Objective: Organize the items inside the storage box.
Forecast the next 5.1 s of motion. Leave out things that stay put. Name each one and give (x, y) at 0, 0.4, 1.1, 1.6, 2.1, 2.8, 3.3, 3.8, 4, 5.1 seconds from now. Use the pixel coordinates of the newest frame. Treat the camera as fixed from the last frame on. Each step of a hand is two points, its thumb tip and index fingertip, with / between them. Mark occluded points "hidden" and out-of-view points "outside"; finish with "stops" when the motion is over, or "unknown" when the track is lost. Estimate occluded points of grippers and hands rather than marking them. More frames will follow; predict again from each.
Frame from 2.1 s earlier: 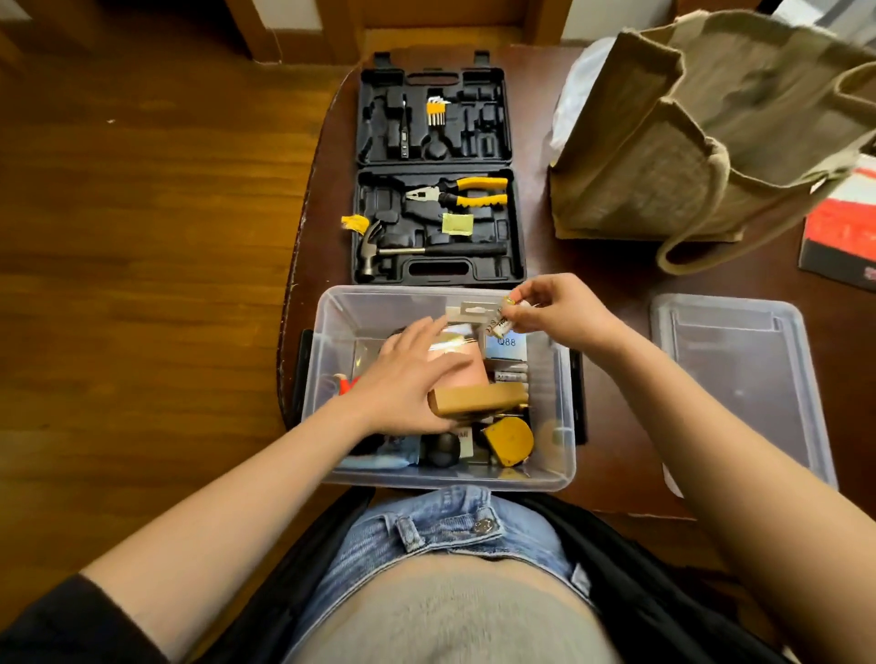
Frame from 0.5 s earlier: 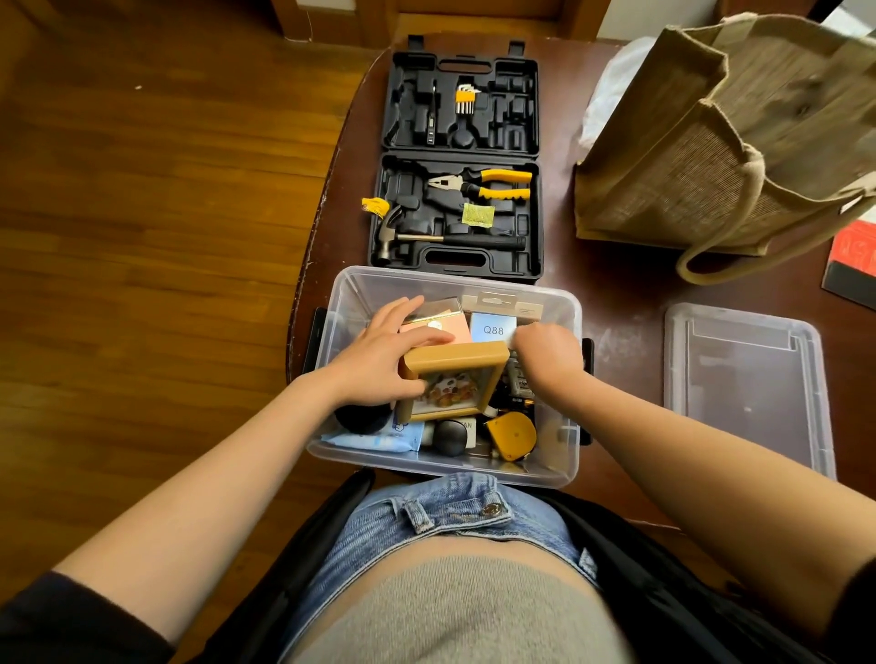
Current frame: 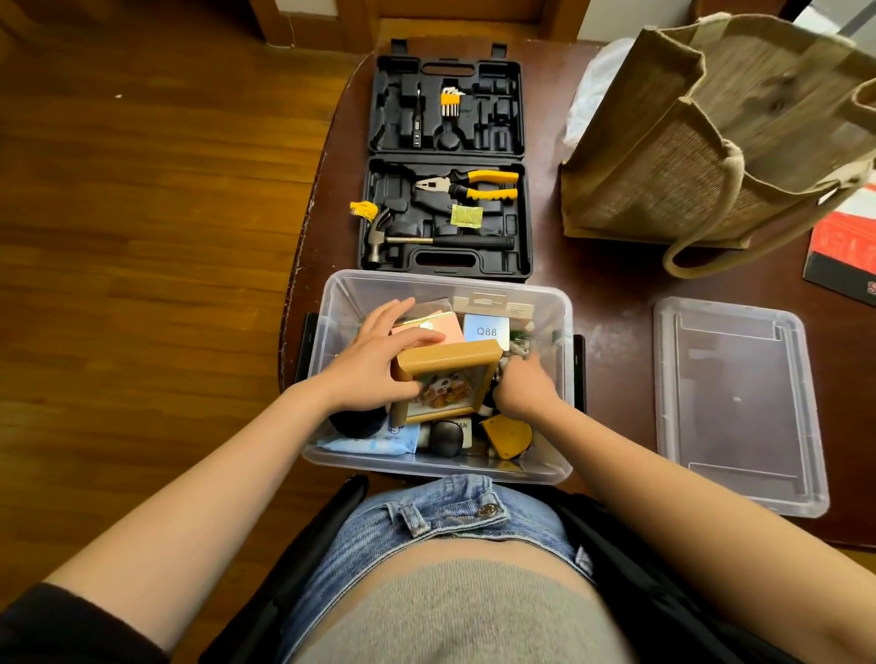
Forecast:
wooden picture frame: (445, 381) (446, 380) (448, 377) (445, 380) (451, 383) (441, 400) stops
black-haired figurine in red: (357, 419) (357, 419) (357, 419) (357, 419) (357, 419) (357, 419) (357, 419) (357, 419) (357, 419) (391, 409)
pink box with round clasp: (433, 329) (435, 329) (434, 325) (432, 328) (436, 336) (433, 369) stops
left hand: (417, 386)/(443, 337) (417, 388)/(444, 338) (419, 386)/(444, 334) (417, 386)/(442, 335) (436, 387)/(439, 333) (320, 333)/(307, 320) (321, 338)/(310, 327) stops
right hand: (507, 390)/(508, 374) (492, 375)/(508, 348) (518, 364)/(518, 353) (502, 396)/(507, 364) (500, 394)/(506, 370) (377, 326)/(373, 335) (367, 356)/(373, 352) (374, 352)/(359, 348) (365, 354)/(367, 358) (361, 377)/(366, 362)

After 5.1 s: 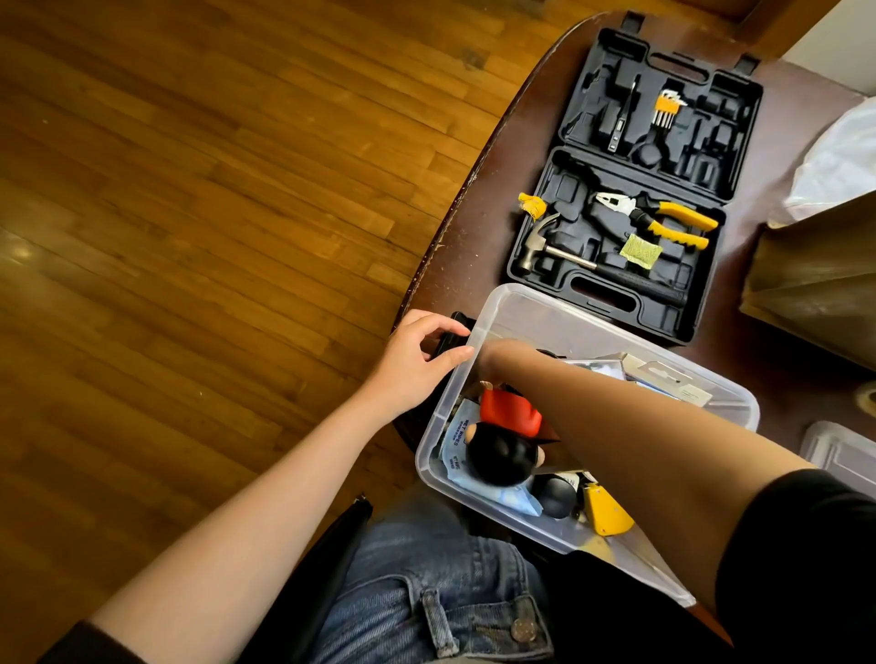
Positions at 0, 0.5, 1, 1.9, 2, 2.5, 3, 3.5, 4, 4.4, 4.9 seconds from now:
wooden picture frame: (563, 454) (563, 454) (563, 454) (598, 460) (597, 454) (579, 442) (574, 441) (577, 438) (575, 441) (579, 443) (567, 434)
black-haired figurine in red: (504, 441) (504, 442) (492, 406) (500, 441) (500, 441) (500, 441) (500, 441) (500, 441) (500, 441) hidden hidden
pink box with round clasp: (558, 413) (558, 413) (558, 413) (582, 410) (585, 410) (601, 408) (601, 409) (606, 411) (610, 416) stops
white battery: hidden hidden (487, 341) (686, 423) (682, 437) hidden hidden hidden hidden hidden hidden
left hand: (471, 346)/(469, 331) (470, 346)/(470, 326) (469, 345)/(470, 324) (632, 497)/(656, 422) (619, 479)/(652, 423) (579, 460)/(633, 397) (569, 454)/(632, 394) (572, 455)/(631, 392) (571, 457)/(629, 396) (573, 455)/(618, 433) (574, 450)/(594, 428)
right hand: (470, 386)/(474, 367) (482, 377)/(480, 367) (473, 353)/(493, 359) (688, 421)/(694, 447) (689, 437)/(698, 448) (681, 447)/(663, 440) (682, 444)/(658, 441) (650, 437)/(645, 423) (632, 472)/(632, 450) (623, 466)/(630, 432) (625, 473)/(615, 473)

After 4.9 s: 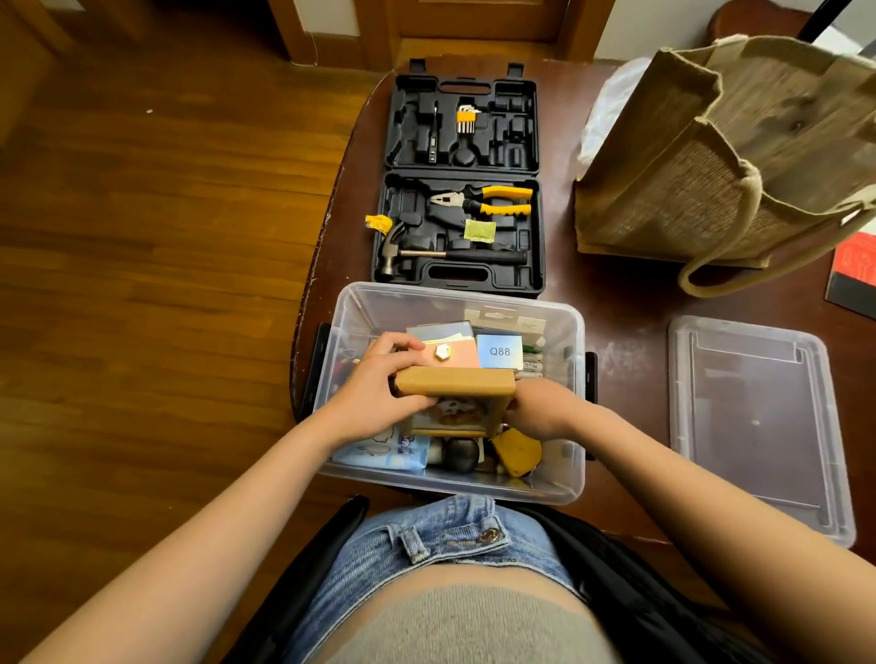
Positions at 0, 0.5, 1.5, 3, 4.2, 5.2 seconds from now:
wooden picture frame: (454, 397) (451, 403) (454, 400) (444, 346) (430, 341) (442, 340)
blue wet wipe packs: (386, 450) (386, 450) (386, 450) (399, 437) (391, 435) (387, 341)
black-haired figurine in red: hidden hidden (389, 373) (372, 323) (372, 323) hidden
left hand: (434, 398)/(438, 372) (427, 399)/(431, 367) (399, 392)/(412, 334) (393, 444)/(376, 417) (377, 445)/(379, 415) (394, 335)/(398, 326)
right hand: (504, 410)/(503, 415) (499, 419)/(482, 400) (477, 414)/(500, 437) (471, 354)/(475, 380) (471, 343)/(470, 357) (373, 439)/(361, 438)

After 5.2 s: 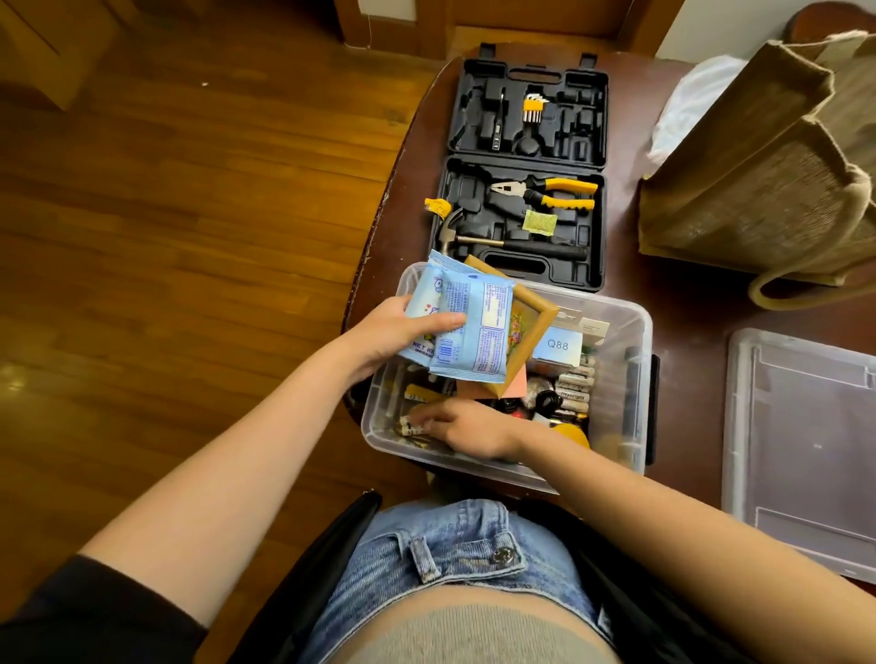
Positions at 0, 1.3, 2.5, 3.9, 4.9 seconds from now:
blue wet wipe packs: (460, 322) (455, 324) (452, 328) (439, 326) (424, 336)
white battery: (409, 427) (562, 379) hidden hidden hidden
left hand: (463, 318)/(463, 310) (456, 321)/(462, 310) (453, 326)/(460, 313) (435, 323)/(445, 311) (425, 334)/(432, 318)
right hand: (424, 421)/(410, 419) (591, 397)/(579, 392) (569, 414)/(566, 398) (560, 421)/(572, 405) (433, 430)/(443, 433)

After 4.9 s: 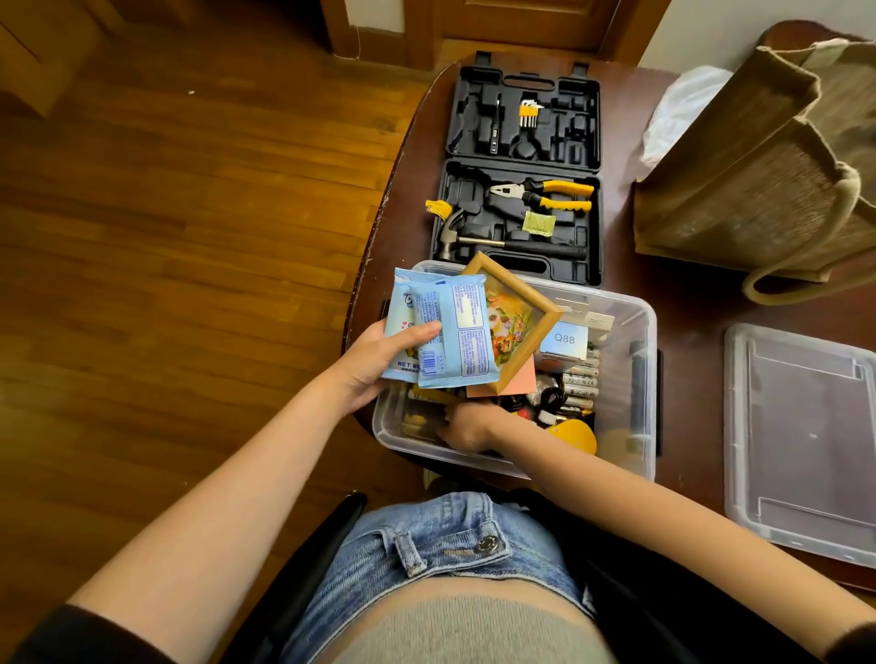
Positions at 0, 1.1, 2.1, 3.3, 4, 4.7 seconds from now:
yellow tape measure: (572, 438) (572, 438) (572, 438) (572, 438) (585, 462) (530, 415)
right hand: (442, 430)/(451, 433) (431, 427)/(437, 434) (594, 397)/(588, 403) (542, 402)/(543, 412) (558, 436)/(569, 427) (549, 417)/(569, 409)

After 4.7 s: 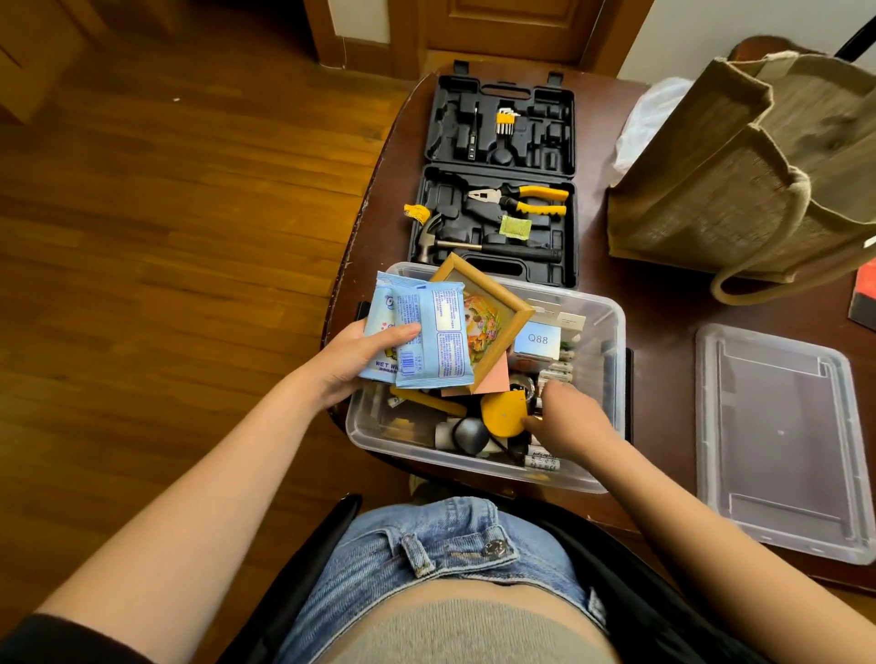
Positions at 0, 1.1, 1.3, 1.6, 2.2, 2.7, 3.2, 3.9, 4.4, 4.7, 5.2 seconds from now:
yellow tape measure: (504, 412) (502, 408) (502, 408) (502, 408) (502, 408) (502, 408) (510, 411) (490, 433) (496, 417) (495, 446) (509, 448)
blue wet wipe packs: (419, 331) (421, 329) (418, 330) (413, 330) (423, 333) (427, 344) (425, 339) (425, 336) (425, 339) (426, 339) (424, 408)
white and black mini fan: (468, 435) (468, 435) (468, 435) (468, 435) (468, 435) (468, 435) (468, 435) (453, 427) (438, 426) (438, 426) hidden
white battery: hidden hidden hidden (412, 434) (546, 379) (547, 376) (555, 376) (555, 376) (555, 376) (555, 376) hidden
left hand: (417, 330)/(422, 318) (419, 325)/(423, 317) (417, 326)/(422, 316) (411, 323)/(421, 314) (417, 332)/(435, 324) (433, 345)/(439, 335) (423, 337)/(435, 329) (417, 337)/(436, 328) (427, 338)/(438, 329) (423, 343)/(440, 331) (417, 424)/(437, 381)
right hand: (523, 415)/(544, 407) (400, 423)/(395, 414) (401, 427)/(406, 431) (412, 435)/(415, 433) (570, 402)/(556, 404) (549, 399)/(545, 405) (505, 401)/(523, 407) (492, 425)/(501, 438) (503, 423)/(508, 433) (520, 446)/(508, 447) (536, 397)/(522, 405)

